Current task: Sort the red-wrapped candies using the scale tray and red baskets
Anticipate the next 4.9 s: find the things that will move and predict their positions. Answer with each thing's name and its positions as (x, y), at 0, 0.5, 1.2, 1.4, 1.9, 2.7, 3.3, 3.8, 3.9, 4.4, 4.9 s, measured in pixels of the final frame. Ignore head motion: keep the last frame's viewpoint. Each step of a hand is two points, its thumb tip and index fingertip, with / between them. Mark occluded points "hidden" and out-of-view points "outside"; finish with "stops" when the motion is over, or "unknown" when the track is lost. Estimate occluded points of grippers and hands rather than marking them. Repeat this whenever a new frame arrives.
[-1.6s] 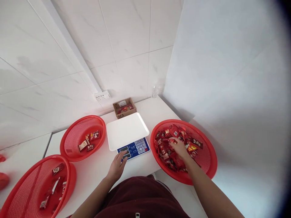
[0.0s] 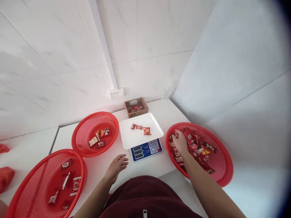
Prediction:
wide red candy packet: hidden hidden hidden hidden (184, 145) (138, 139) stops
red candy with gold label: hidden hidden hidden hidden hidden (144, 147) (137, 132) stops
small orange-red candy: hidden hidden hidden hidden hidden hidden hidden hidden hidden (179, 147) (142, 132)
left hand: (126, 155)/(126, 156) (136, 156)/(136, 156) (136, 158)/(135, 158) (137, 159)/(136, 158) (140, 159)/(138, 159) (132, 161)/(132, 160) (131, 162)/(130, 160) (134, 162)/(133, 161) (135, 162)/(134, 161) (136, 162)/(135, 161) (134, 163)/(133, 162)
right hand: (172, 135)/(173, 130) (175, 149)/(176, 144) (173, 152)/(172, 142) (170, 150)/(169, 142) (177, 146)/(177, 145) (139, 141)/(142, 143) (151, 134)/(151, 130) unknown

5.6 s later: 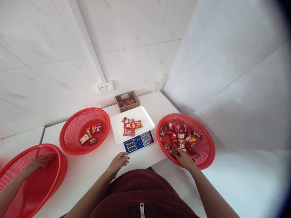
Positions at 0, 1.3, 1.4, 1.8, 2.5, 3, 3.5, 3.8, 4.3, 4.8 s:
red plastic basket: (30, 183) (30, 183) (30, 183) (30, 183) (27, 160) (88, 133) stops
red plastic basket: (85, 131) (85, 131) (85, 131) (85, 131) (85, 176) (34, 205) (33, 193) (24, 189) stops
wide red candy packet: (129, 132) (129, 132) (129, 132) (129, 132) (129, 132) (129, 132) (129, 132) (129, 132) (128, 132) (116, 132)
left hand: (129, 156)/(128, 155) (126, 157)/(126, 156) (123, 155)/(123, 152) (85, 144)/(71, 138) (59, 164)/(57, 157) (68, 163)/(77, 150) (85, 158)/(72, 146) (66, 160)/(67, 145) (134, 138)/(135, 130) (119, 134)/(122, 131)
right hand: (174, 153)/(173, 149) (183, 134)/(185, 130) (182, 134)/(185, 128) (154, 142)/(157, 133) (156, 142)/(157, 133) stops

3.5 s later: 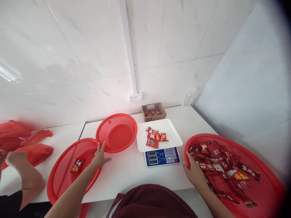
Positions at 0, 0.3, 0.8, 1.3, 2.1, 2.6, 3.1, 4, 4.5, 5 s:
red plastic basket: (74, 171) (70, 165) (74, 165) stops
red basket full of candies: (232, 177) (233, 178) (233, 176) (235, 177) (236, 178) (236, 178) (237, 176) (240, 171) (234, 169) (236, 179)
small dark red candy: (149, 129) (149, 129) (149, 129) (149, 129) (149, 129) (149, 129) (154, 131) (124, 126) hidden hidden
small red and white candy: (155, 131) (155, 131) (155, 131) (155, 131) (155, 131) (155, 131) (160, 134) (127, 125) hidden hidden
wide red candy packet: (152, 144) (152, 144) (153, 142) (140, 139) (118, 145) stops
red candy with gold label: (151, 136) (151, 136) (151, 136) (151, 136) (150, 139) (120, 131) stops
small orange-red candy: (158, 137) (158, 137) (158, 137) (158, 137) (158, 137) (158, 137) (158, 137) (158, 137) (155, 150) hidden
left hand: (111, 156)/(104, 142) (97, 152)/(100, 140) (159, 149)/(160, 142) (143, 141)/(146, 140) (148, 143)/(152, 139) (141, 134)/(138, 127) (169, 141)/(164, 132) (131, 124)/(126, 124) (158, 154)/(160, 150) (128, 139)/(123, 131)

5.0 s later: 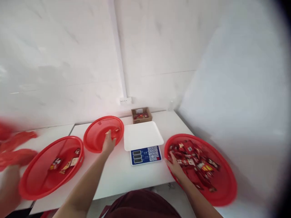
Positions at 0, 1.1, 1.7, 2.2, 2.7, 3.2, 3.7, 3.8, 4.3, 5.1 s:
long red and white candy bar: hidden hidden hidden hidden (183, 154) (151, 152) (143, 133) stops
flat red candy packet: hidden hidden hidden hidden (174, 152) (143, 152) (126, 166) (127, 168) (134, 176) (128, 170)
left hand: (116, 138)/(111, 131) (133, 164)/(131, 154) (137, 164)/(136, 156) (144, 163)/(144, 157) (164, 157)/(166, 156) (148, 151)/(151, 149) (130, 166)/(129, 163) (131, 168)/(130, 165) (134, 172)/(133, 176) (128, 167)/(127, 168)

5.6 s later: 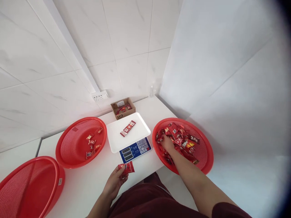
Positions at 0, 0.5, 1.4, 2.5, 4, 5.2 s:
red plastic basket: (81, 142) (81, 142) (81, 142) (81, 142) (81, 142) (88, 158)
red plastic basket: (30, 190) (30, 190) (30, 190) (30, 190) (30, 190) outside
flat red candy packet: (126, 168) (131, 163) (119, 170) (118, 173) (118, 142) (118, 142)
small red candy: hidden (168, 140) (130, 134) stops
small red and gold candy: hidden hidden (140, 127) (132, 132) (136, 134) (136, 134)
left hand: (126, 165)/(125, 166) (131, 160)/(130, 161) (116, 169)/(116, 171) (115, 172)/(115, 174) (112, 182)/(112, 181) (62, 167)/(48, 159)
right hand: (160, 141)/(160, 136) (167, 136)/(169, 137) (135, 129)/(137, 127) (126, 136)/(131, 126) (158, 158)/(161, 155) (160, 159)/(160, 156)

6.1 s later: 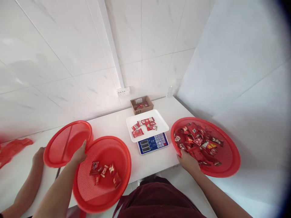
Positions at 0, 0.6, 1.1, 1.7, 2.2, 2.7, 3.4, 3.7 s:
red plastic basket: (102, 173) (73, 185) (64, 178) (61, 178) stops
red plastic basket: (68, 144) (108, 129) stops
red basket full of candies: (205, 147) (208, 146) (214, 147) (210, 147) (202, 141) stops
flat red candy packet: (137, 133) (137, 133) (137, 133) (140, 131) (114, 132) stops
small red candy: (150, 127) (150, 127) (150, 127) (150, 127) (150, 127) (150, 127) (146, 127) (105, 134)
small red and gold candy: (155, 128) (155, 128) (155, 128) (155, 128) (155, 128) (151, 125) (106, 143) (106, 143)
left hand: (86, 154)/(86, 140) (102, 149)/(93, 144) (97, 155)/(91, 144) (140, 134)/(139, 130) (123, 138)/(120, 133) (116, 149)/(117, 145) stops
right hand: (179, 154)/(180, 152) (179, 155)/(179, 152) (179, 156)/(178, 152) (179, 156)/(178, 150) (158, 134)/(157, 128) (153, 126)/(151, 124) (147, 129)/(145, 125) (140, 127)/(138, 123)

